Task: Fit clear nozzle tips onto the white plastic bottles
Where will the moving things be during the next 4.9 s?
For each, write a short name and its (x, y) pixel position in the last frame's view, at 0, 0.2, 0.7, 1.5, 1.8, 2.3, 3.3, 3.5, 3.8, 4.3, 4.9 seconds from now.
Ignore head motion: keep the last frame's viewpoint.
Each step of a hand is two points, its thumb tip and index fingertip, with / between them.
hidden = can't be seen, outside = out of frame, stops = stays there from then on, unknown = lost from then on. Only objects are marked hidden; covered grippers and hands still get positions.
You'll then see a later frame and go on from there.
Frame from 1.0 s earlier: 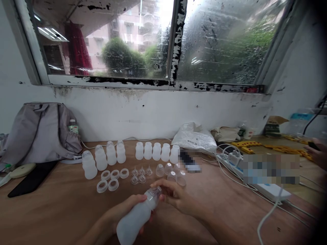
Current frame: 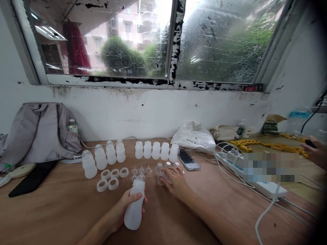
white plastic bottle: (134, 208) (136, 206) (139, 199) (135, 216) (134, 216) (135, 210) (132, 150) stops
white screw ring: (139, 184) (141, 184) (145, 191) (148, 194) (147, 192) (151, 179) (147, 203) (147, 202) (148, 202) (144, 195) (131, 197)
clear nozzle tip: (141, 177) (142, 177) (148, 188) (151, 187) (150, 185) (154, 176) (148, 198) (148, 198) (149, 198) (147, 194) (150, 185)
left hand: (141, 192)/(145, 191) (146, 193)/(146, 191) (142, 203)/(140, 194) (150, 212)/(150, 196) (149, 210)/(150, 197) (145, 201)/(147, 192) (135, 147)/(131, 142) (134, 148)/(130, 145) (133, 149)/(131, 141) (142, 198)/(144, 182) (132, 202)/(134, 195)
right hand: (163, 178)/(161, 172) (161, 179)/(159, 172) (143, 192)/(144, 188) (152, 179)/(155, 183) (154, 181)/(153, 178) (157, 172)/(157, 174) (149, 199)/(148, 198) (148, 201)/(148, 198) (148, 203)/(147, 197) (149, 196)/(147, 195) (152, 190)/(147, 185)

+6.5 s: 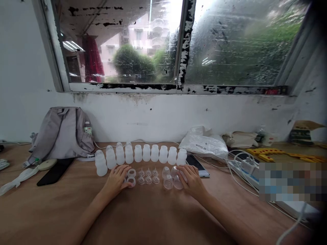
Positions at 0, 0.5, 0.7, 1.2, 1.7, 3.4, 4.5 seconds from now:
white plastic bottle: (129, 156) (130, 156) (132, 157) (130, 199) (152, 209) (151, 201) (151, 205)
clear dome cap: (128, 146) (137, 160) (141, 168) (156, 194) (164, 202) (194, 194) (194, 194)
white screw ring: hidden hidden hidden hidden (157, 203) (156, 194) (157, 193)
left hand: (133, 181)/(131, 167) (133, 148)/(131, 143) (136, 151)/(135, 147) (155, 201)/(159, 187) (161, 213)/(157, 193) (155, 202)/(153, 195) (163, 211)/(160, 206)
right hand: (179, 173)/(176, 170) (168, 187)/(162, 186) (166, 196)/(159, 195) (164, 200)/(159, 187) (161, 201)/(160, 197) (153, 195)/(157, 189) (160, 183)/(163, 185)

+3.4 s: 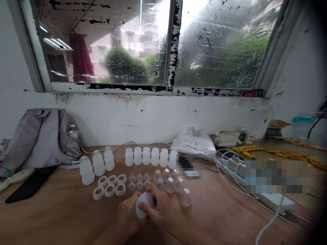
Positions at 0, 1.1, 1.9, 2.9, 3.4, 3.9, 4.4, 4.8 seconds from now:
white plastic bottle: (142, 208) (142, 213) (139, 220) (135, 199) (136, 199) (125, 163) (120, 158) (119, 159)
white screw ring: (146, 201) (147, 200) (147, 202) (152, 199) (151, 208) stops
left hand: (146, 210)/(144, 202) (153, 219)/(150, 214) (146, 202)/(152, 217) (142, 201)/(136, 187) (134, 200)/(137, 186) (123, 160)/(122, 161) (122, 154)/(120, 155) (120, 153)/(119, 154)
right hand: (143, 203)/(148, 196) (150, 189)/(154, 190) (152, 188)/(151, 187) (153, 189)/(151, 188) (151, 198)/(147, 199) (149, 203)/(147, 198) (149, 205)/(149, 200) (149, 203)/(150, 200)

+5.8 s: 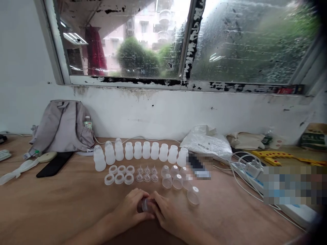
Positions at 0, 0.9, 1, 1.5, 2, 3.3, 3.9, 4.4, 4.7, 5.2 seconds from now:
white plastic bottle: (119, 152) (119, 152) (119, 152) (119, 153) (123, 151) (152, 205) (145, 235) outside (122, 206) (144, 199)
clear dome cap: (119, 142) (119, 142) (119, 142) hidden hidden (160, 202) (168, 210) (172, 229) (193, 198) (181, 194)
white screw ring: (144, 205) (106, 190) stops
white screw ring: hidden hidden hidden hidden hidden (157, 204) (163, 213) (165, 232) (127, 201) (149, 191)
clear nozzle tip: (148, 203) (139, 184) stops
clear nozzle tip: hidden hidden hidden hidden hidden hidden hidden hidden (132, 196) (152, 187)
left hand: (154, 218)/(150, 200) (107, 193)/(107, 183) (107, 192)/(107, 181) (121, 144)/(120, 137) (125, 148)/(126, 140) (156, 216)/(154, 210) (169, 235)/(162, 231) outside (133, 211)/(131, 201) (153, 208)/(147, 192)
right hand: (152, 203)/(149, 205) (141, 186)/(140, 182) (145, 187)/(143, 182) (155, 191)/(152, 189) (159, 189)/(155, 187) (162, 189)/(161, 200) (174, 192)/(168, 206) (179, 206)/(172, 220) (193, 181)/(194, 192) (175, 184)/(182, 187)

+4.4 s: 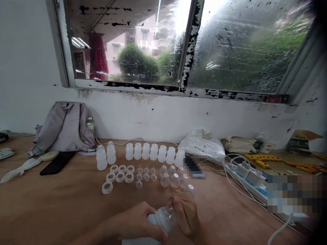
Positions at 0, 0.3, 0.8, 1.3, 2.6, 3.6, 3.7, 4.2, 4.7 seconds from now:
white plastic bottle: (145, 235) (124, 200) (143, 195) (147, 195) (144, 203) (133, 161) (124, 152) stops
clear dome cap: (170, 216) (188, 193) (178, 191) stops
white screw ring: (163, 220) (129, 195) (149, 188) (153, 187) (154, 179) (158, 186) (156, 190) (151, 201) (150, 200)
clear nozzle tip: hidden (134, 191) (152, 184) (156, 184) (158, 175) (160, 183) (158, 186) (152, 197) (152, 197)
left hand: (164, 240)/(160, 236) (135, 204)/(132, 195) (152, 202)/(147, 188) (155, 200)/(153, 192) (147, 193)/(152, 189) (135, 158)/(134, 152) (129, 149)/(127, 144) (124, 146)/(123, 145) (124, 151)/(123, 145)
right hand: (176, 197)/(170, 210) (188, 178)/(189, 188) (172, 182)/(178, 185) (149, 184)/(152, 183) (163, 173)/(161, 174) (163, 181)/(160, 182) (161, 184)/(158, 186) (154, 197)/(151, 198) (153, 198)/(149, 198)

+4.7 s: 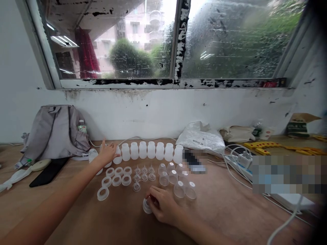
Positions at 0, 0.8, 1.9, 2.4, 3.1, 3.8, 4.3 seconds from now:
white plastic bottle: (105, 159) (105, 159) (105, 159) (105, 159) (108, 150) (131, 206) (134, 199)
clear dome cap: (104, 148) (104, 148) (104, 148) (104, 148) (106, 140) (151, 200) hidden
white screw ring: (148, 205) (143, 204) (114, 193) stops
white screw ring: hidden hidden hidden hidden hidden (146, 205) (137, 194)
clear nozzle tip: (150, 201) (146, 202) (145, 184) stops
left hand: (119, 152)/(117, 147) (142, 207)/(144, 187) (118, 200)/(116, 181) (118, 195)/(120, 175) (112, 143)/(105, 139) (157, 219)/(149, 197) (141, 202)/(138, 196)
right hand: (151, 201)/(147, 202) (147, 201)/(146, 203) (148, 187)/(146, 183) (150, 186)/(147, 183) (152, 186)/(149, 184) (146, 195)/(148, 194) (167, 170)/(163, 173)

